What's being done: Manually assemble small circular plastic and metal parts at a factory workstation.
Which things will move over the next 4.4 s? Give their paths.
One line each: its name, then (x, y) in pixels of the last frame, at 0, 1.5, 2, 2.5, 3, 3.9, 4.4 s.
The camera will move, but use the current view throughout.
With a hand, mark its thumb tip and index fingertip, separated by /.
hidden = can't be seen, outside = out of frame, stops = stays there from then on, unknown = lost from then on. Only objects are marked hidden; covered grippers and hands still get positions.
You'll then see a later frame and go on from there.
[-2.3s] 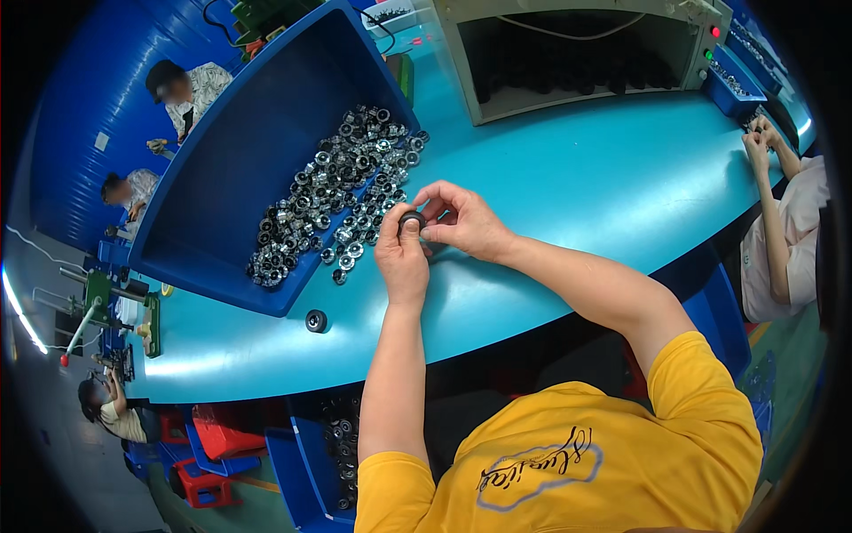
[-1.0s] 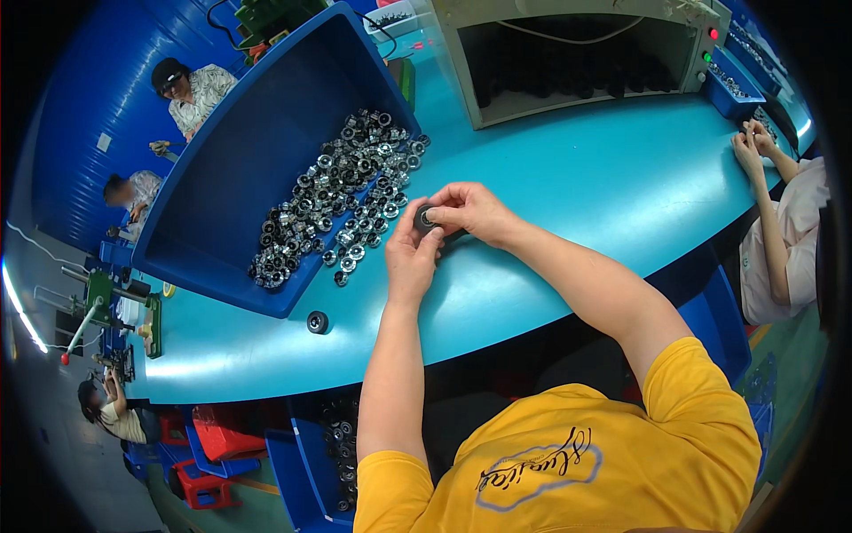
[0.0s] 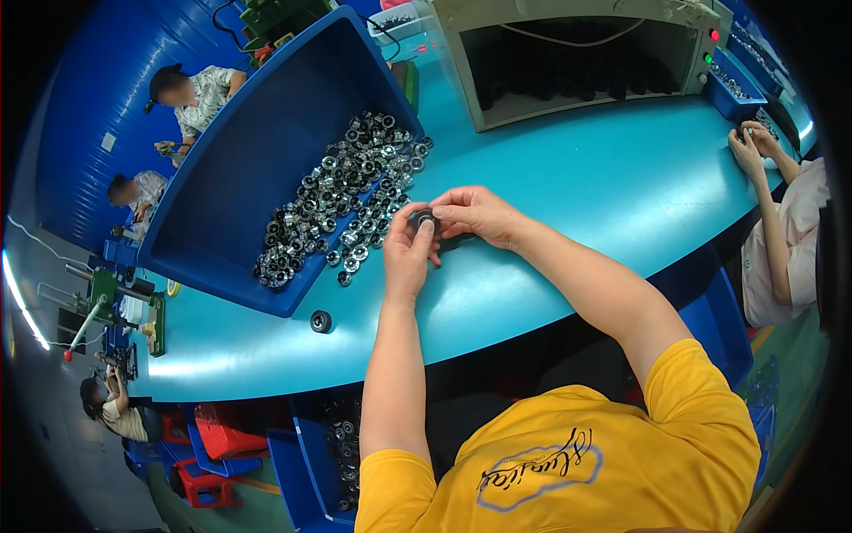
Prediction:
black wheel with chrome hub: (423, 221) (427, 212) (429, 215) (428, 213) (320, 282) (322, 302) (322, 302)
small chrome wheel hub: hidden hidden hidden hidden hidden (399, 246) (430, 207)
left hand: (433, 226)/(426, 205) (420, 221)/(427, 209) (438, 226)/(425, 200) (440, 226)/(429, 199) (334, 291)/(312, 278) (405, 251)/(390, 236) (432, 227)/(426, 204)
right hand: (436, 210)/(431, 211) (436, 222)/(431, 210) (434, 217)/(429, 206) (437, 210)/(428, 204) (439, 215)/(437, 209) (491, 132)/(488, 130) (505, 104)/(506, 89)

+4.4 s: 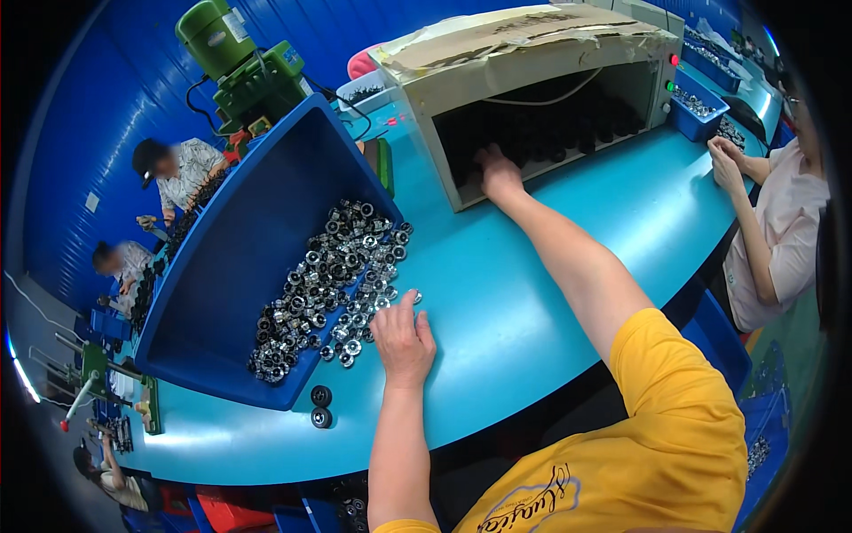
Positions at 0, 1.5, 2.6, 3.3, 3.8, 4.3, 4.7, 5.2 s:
left hand: (420, 316)/(411, 295) (399, 318)/(408, 313) (397, 316)/(409, 306) (400, 314)/(412, 312) stops
right hand: (477, 176)/(476, 159) (409, 316)/(413, 320) (415, 331)/(419, 315) (413, 321)/(416, 317) (416, 312)/(420, 314) (418, 326)/(425, 317) (423, 323)/(427, 313) (418, 330)/(424, 313)

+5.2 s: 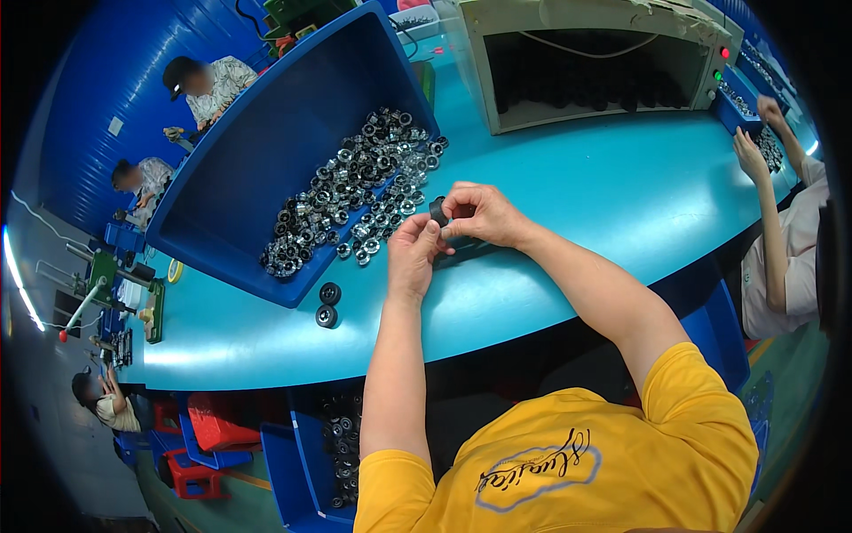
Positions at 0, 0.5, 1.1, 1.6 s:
black rubber tire: (439, 213) (433, 224) (434, 215) (416, 219)
left hand: (431, 220)/(439, 219) (410, 211)/(427, 204) (420, 216)/(435, 220) (404, 216)/(417, 219)
right hand: (442, 235)/(451, 220) (442, 231)/(444, 229) (444, 233)/(444, 223) (456, 204)/(446, 189)

